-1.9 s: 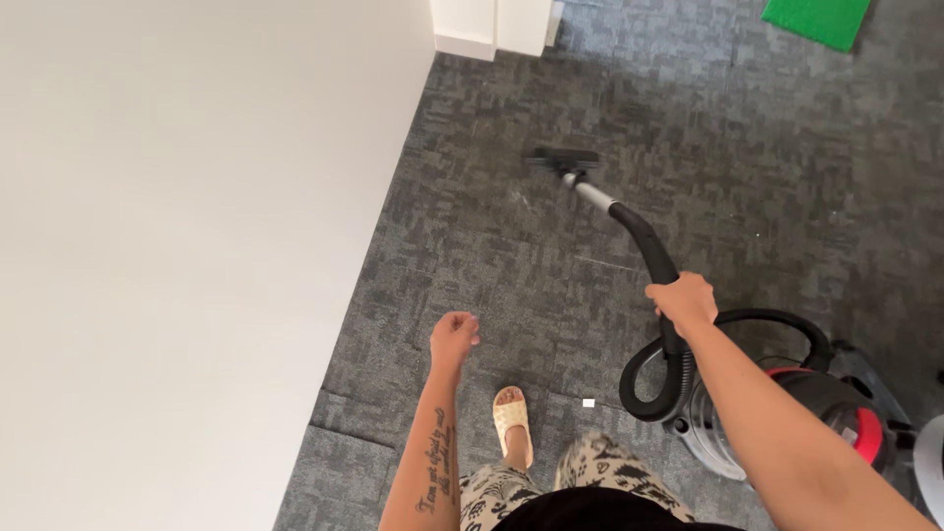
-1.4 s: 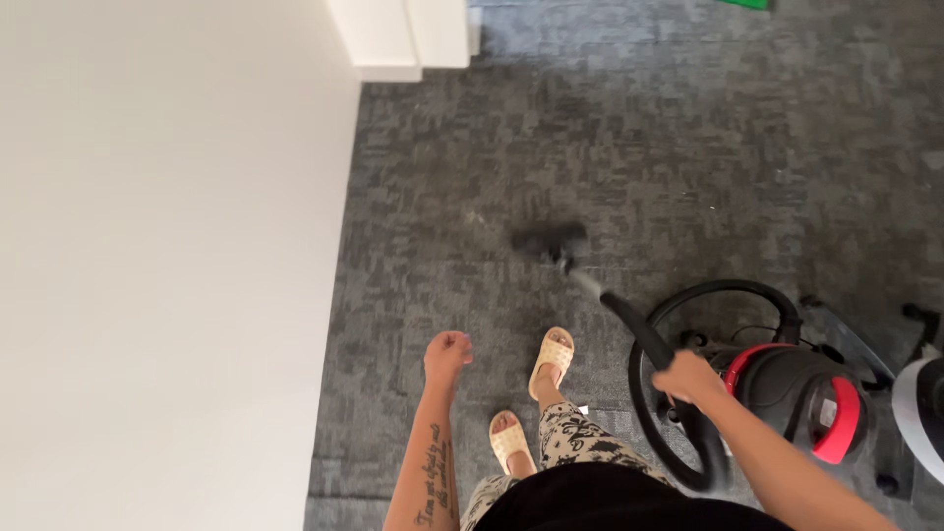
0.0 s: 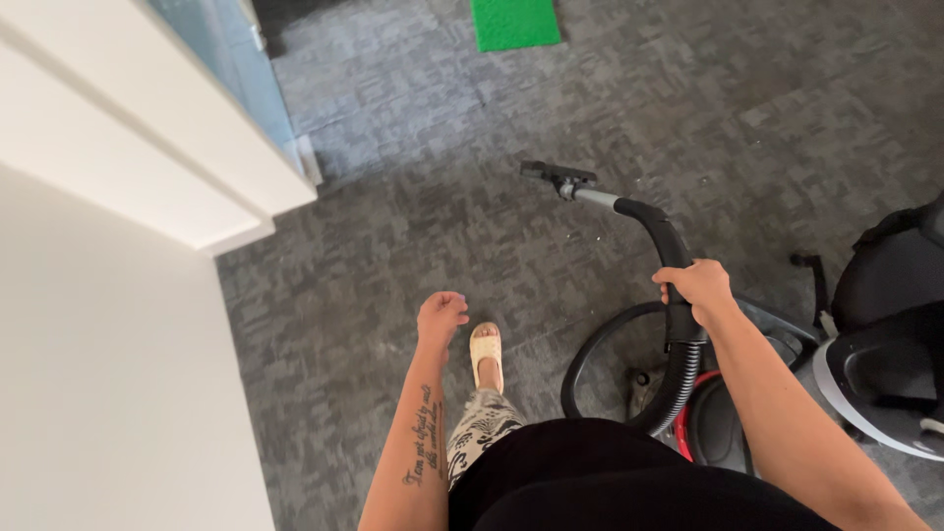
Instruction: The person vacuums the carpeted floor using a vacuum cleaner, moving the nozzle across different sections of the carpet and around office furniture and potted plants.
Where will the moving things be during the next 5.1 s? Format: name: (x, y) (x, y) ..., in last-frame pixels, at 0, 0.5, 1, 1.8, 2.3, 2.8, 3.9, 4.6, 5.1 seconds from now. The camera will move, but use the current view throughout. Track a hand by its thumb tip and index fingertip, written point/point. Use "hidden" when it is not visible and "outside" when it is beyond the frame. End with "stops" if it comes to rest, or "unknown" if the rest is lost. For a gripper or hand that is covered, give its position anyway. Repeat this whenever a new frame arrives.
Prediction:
vacuum cleaner with black hose and wand: (661, 236) (633, 190) (606, 251) (715, 101) (727, 122) (754, 106) outside outside outside
left hand: (461, 302)/(462, 299) (454, 223)/(455, 223) (489, 182)/(490, 185) (544, 115)/(545, 118) (647, 0)/(645, 15) (713, 2)/(701, 17) outside outside outside
right hand: (656, 277)/(669, 276) (621, 219)/(629, 225) (605, 295)/(613, 299) (703, 130)/(711, 141) (718, 147)/(721, 155) (738, 127)/(742, 137) outside outside outside

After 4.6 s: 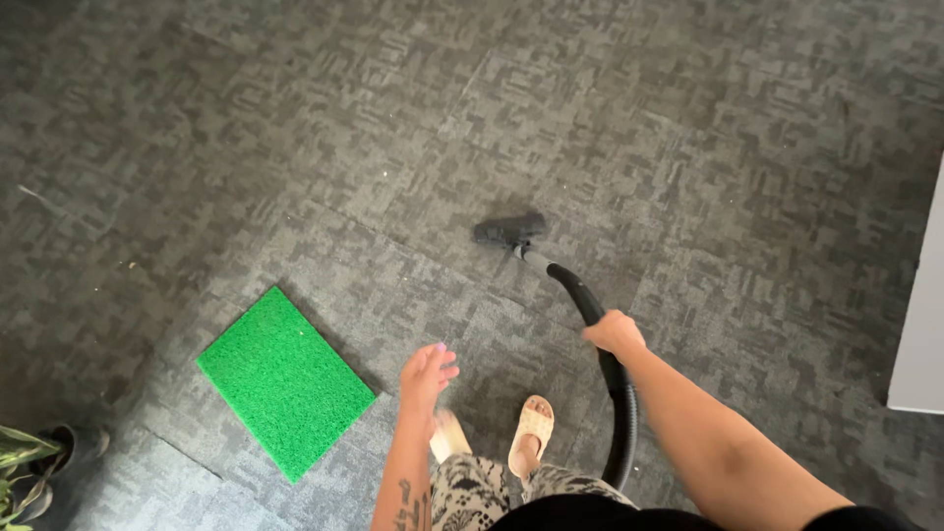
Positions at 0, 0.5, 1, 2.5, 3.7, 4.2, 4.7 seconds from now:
vacuum cleaner with black hose and wand: (586, 302) (602, 328) (513, 241) (512, 267) (498, 287) (495, 296) (501, 365)
left hand: (440, 349)/(446, 346) (481, 256)/(486, 260) (427, 237)/(433, 243) (526, 241)/(497, 219) (497, 292)/(512, 288) (493, 302)/(506, 300) (496, 362)/(514, 365)
right hand: (584, 333)/(600, 332) (600, 363)/(609, 368) (503, 273)/(522, 240) (524, 361)/(541, 363) (498, 395)/(513, 397) (484, 402)/(502, 404) (478, 479)/(498, 497)

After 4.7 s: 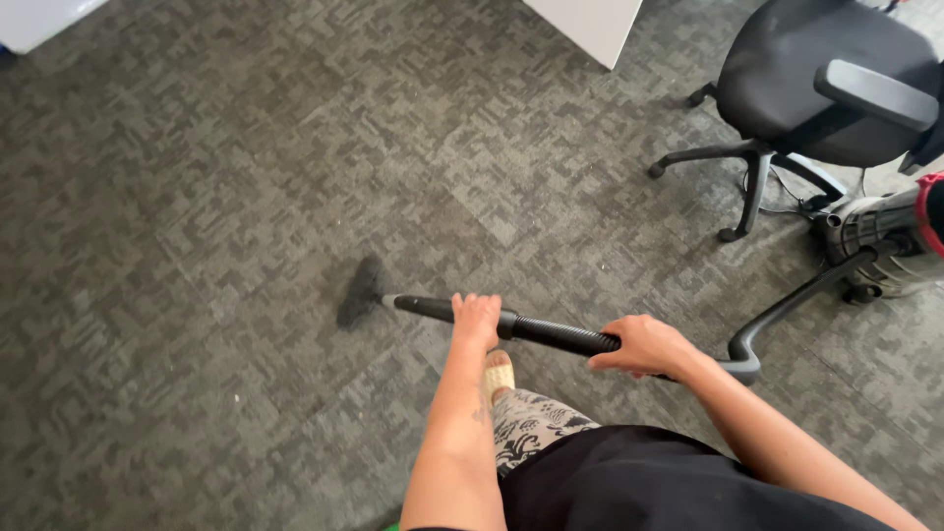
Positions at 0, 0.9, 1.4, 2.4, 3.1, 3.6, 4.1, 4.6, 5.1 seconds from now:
vacuum cleaner with black hose and wand: (494, 320) (606, 327) (611, 299) (836, 361) outside outside outside outside outside
left hand: (487, 328)/(495, 312) (585, 331)/(588, 316) (584, 302)/(584, 290) (785, 369)/(781, 349) (870, 426)/(865, 408) (942, 444)/(937, 421) outside outside outside
right hand: (592, 368)/(610, 356) (757, 364)/(739, 337) (772, 335)/(761, 325) outside outside outside outside outside outside

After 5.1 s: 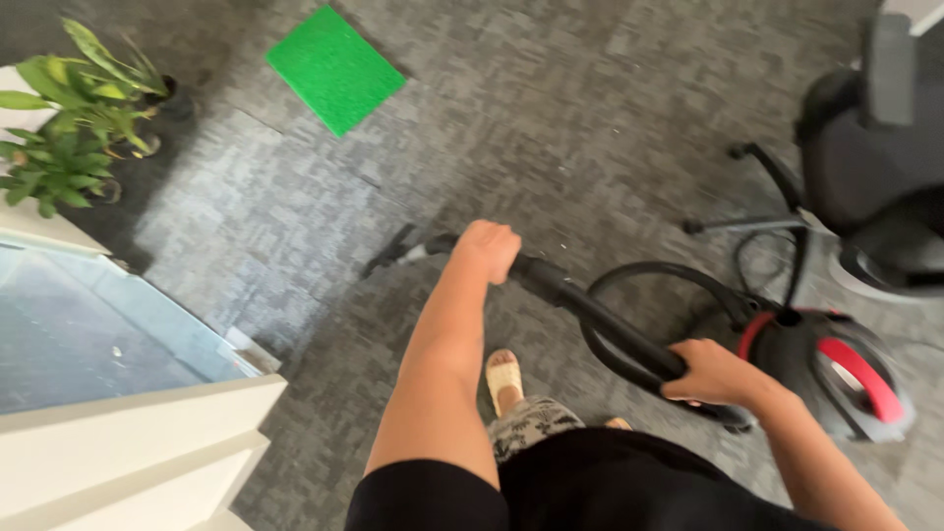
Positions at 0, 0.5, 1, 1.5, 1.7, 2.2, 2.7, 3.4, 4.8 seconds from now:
vacuum cleaner with black hose and wand: (531, 273) (408, 294) (437, 298) (497, 331) (524, 354) (574, 385) (526, 345) (422, 249) outside
left hand: (493, 270)/(497, 260) (398, 295)/(399, 284) (428, 301)/(426, 286) (488, 341)/(480, 311) (505, 348)/(502, 330) (547, 375)/(544, 354) (491, 314)/(458, 303) (388, 217)/(393, 225) outside
right hand: (669, 388)/(668, 363) (496, 335)/(506, 310) (523, 340)/(533, 313) (603, 384)/(605, 359) (640, 415)/(636, 383) (715, 465)/(703, 438) (697, 427)/(703, 420) (579, 309)/(574, 297) outside

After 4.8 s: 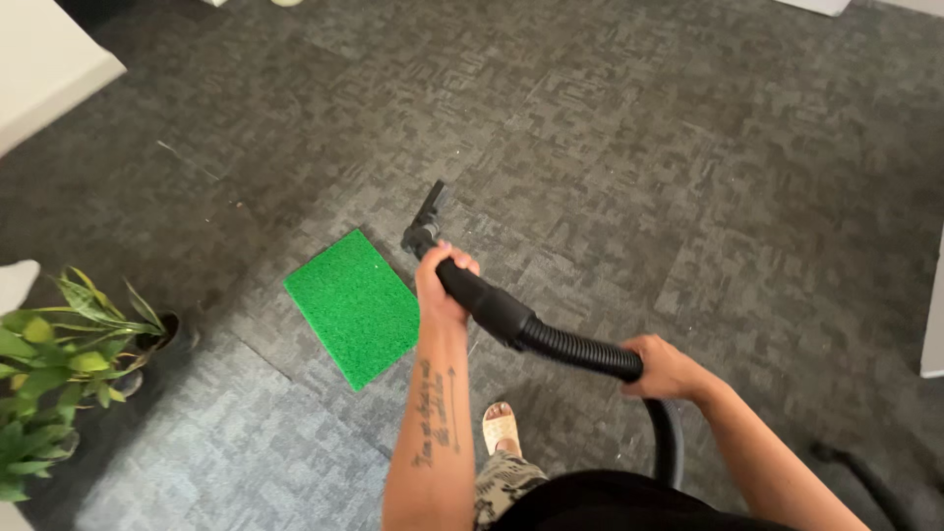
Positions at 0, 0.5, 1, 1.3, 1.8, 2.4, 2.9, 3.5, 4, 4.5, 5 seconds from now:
vacuum cleaner with black hose and wand: (484, 301) (470, 196) (475, 133) (461, 111) (467, 109) (465, 122) (508, 154) (529, 147) (521, 152) (505, 146) (511, 179)
left hand: (449, 246)/(444, 244) (448, 149)/(441, 147) (458, 90)/(451, 91) (444, 80)/(441, 83) (467, 95)/(455, 104) (458, 140)/(463, 129) (505, 170)/(509, 154) (529, 155)/(526, 127) (512, 179)/(529, 157) (499, 167)/(508, 154) (503, 202)/(513, 184)
right hand: (632, 389)/(628, 375) (583, 286)/(575, 265) (561, 203)/(559, 193) (545, 163)/(544, 155) (511, 154)/(521, 156) (510, 136)/(514, 140) (551, 174)/(556, 185) (569, 200)/(574, 207) (578, 180)/(592, 180) (553, 177)/(573, 166) (546, 221)/(573, 214)

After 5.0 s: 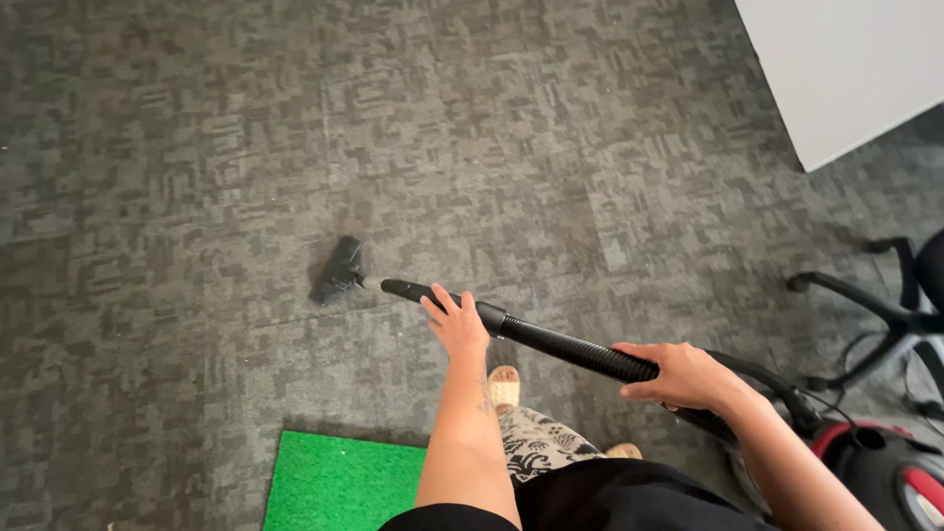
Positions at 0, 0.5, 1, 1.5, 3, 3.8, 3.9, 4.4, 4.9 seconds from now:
vacuum cleaner with black hose and wand: (487, 316) (558, 354) (596, 386) (559, 317) (316, 151) (345, 146) (343, 145) (348, 167) (364, 192)
left hand: (472, 322)/(465, 294) (536, 345)/(533, 329) (610, 416)/(592, 363) (602, 344)/(575, 293) (289, 123)/(275, 124) (361, 174)/(323, 138) (344, 170)/(323, 130) (359, 190)/(358, 172) (369, 214)/(369, 189)
right hand: (623, 394)/(618, 346) (721, 449)/(707, 402) (744, 459)/(728, 416) (680, 403)/(685, 383) (500, 156)/(477, 157) (449, 205)/(458, 194) (441, 202)/(452, 193) (412, 200)/(419, 201) (421, 200)/(429, 195)

